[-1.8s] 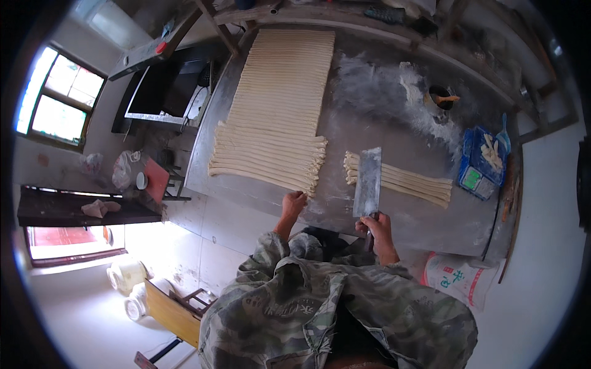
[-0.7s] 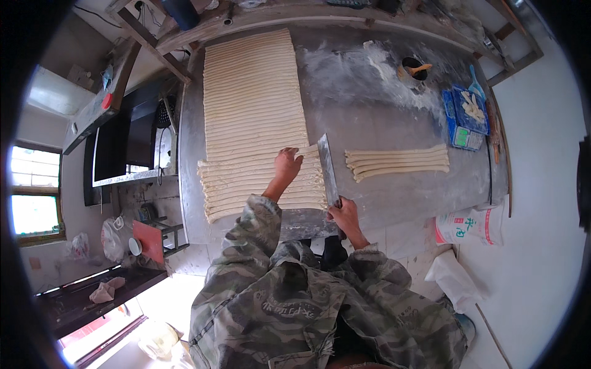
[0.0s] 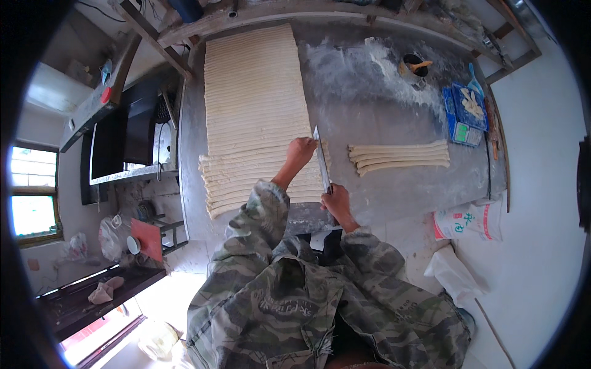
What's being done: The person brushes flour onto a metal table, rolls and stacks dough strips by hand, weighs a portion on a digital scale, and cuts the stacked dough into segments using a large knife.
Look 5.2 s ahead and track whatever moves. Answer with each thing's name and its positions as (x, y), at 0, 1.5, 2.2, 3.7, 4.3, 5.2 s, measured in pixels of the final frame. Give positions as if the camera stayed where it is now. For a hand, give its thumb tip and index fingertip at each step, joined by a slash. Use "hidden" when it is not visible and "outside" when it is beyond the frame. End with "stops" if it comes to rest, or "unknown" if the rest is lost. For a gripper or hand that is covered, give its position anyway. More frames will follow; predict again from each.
large steel cleaver: (322, 166) (328, 155) (328, 189) (236, 186) (218, 175) (222, 182)
left hand: (316, 141)/(311, 147) (320, 162)/(313, 159) (323, 176)/(316, 179) (220, 215)/(210, 204) (206, 191)/(205, 190) (219, 158)/(221, 164)
right hand: (324, 194)/(325, 195) (331, 179)/(333, 181) (328, 214)/(329, 218) (241, 212)/(245, 211) (220, 198)/(223, 201) (224, 201)/(226, 206)

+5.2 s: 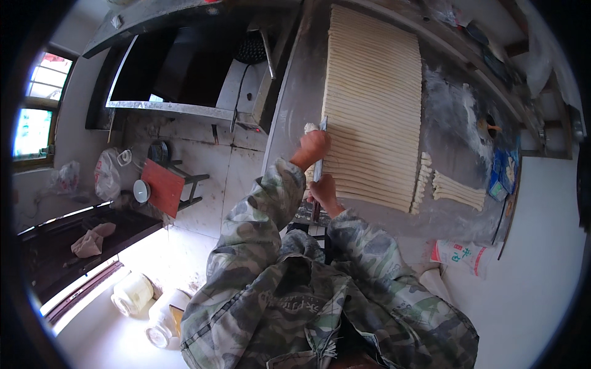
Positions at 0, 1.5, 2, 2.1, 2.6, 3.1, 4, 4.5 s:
large steel cleaver: (319, 162) (316, 168) (324, 167) (327, 168) (405, 182) (434, 198) (471, 219) (484, 232)
clump of small dough offcuts: (309, 152) (307, 145) (312, 141) (316, 143) (404, 158) (421, 175) (420, 159) (490, 169)
left hand: (329, 137)/(324, 142) (311, 154)/(303, 141) (315, 150)/(309, 136) (322, 148)/(316, 136) (403, 154)/(399, 147) (418, 175)/(414, 167) (417, 162)/(414, 146) (487, 162)/(483, 154)
right hand: (312, 182)/(313, 188) (306, 193)/(305, 201) (312, 199)/(314, 207) (319, 201)/(321, 208) (391, 211)/(389, 213) (427, 220)/(424, 223) (463, 233)/(459, 235) (478, 239)/(475, 240)

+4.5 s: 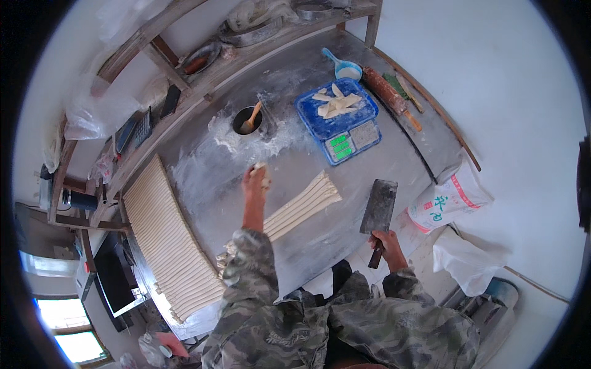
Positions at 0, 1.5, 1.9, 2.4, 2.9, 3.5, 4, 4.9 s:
large steel cleaver: (379, 212) (378, 232) (375, 239) (376, 235) (378, 233) (377, 234) (375, 233) (372, 229)
row of small dough offcuts: (223, 259) (229, 263) (229, 267) (232, 266) (230, 263) (233, 269) (235, 268) (238, 275)
clump of small dough offcuts: (262, 175) (329, 112) stops
left hand: (263, 168)/(257, 164) (232, 261)/(227, 251) (239, 271)/(231, 260) (256, 278)/(234, 275) (243, 267)/(230, 257) (240, 271)/(228, 264) (247, 268)/(232, 260) (247, 275)/(241, 272)
right hand: (375, 232)/(372, 237) (382, 238)/(379, 243) (379, 245)/(377, 250) (381, 241)/(378, 246) (382, 240)/(380, 246) (382, 240)/(379, 246) (380, 240)/(378, 247) (376, 240)/(373, 243)

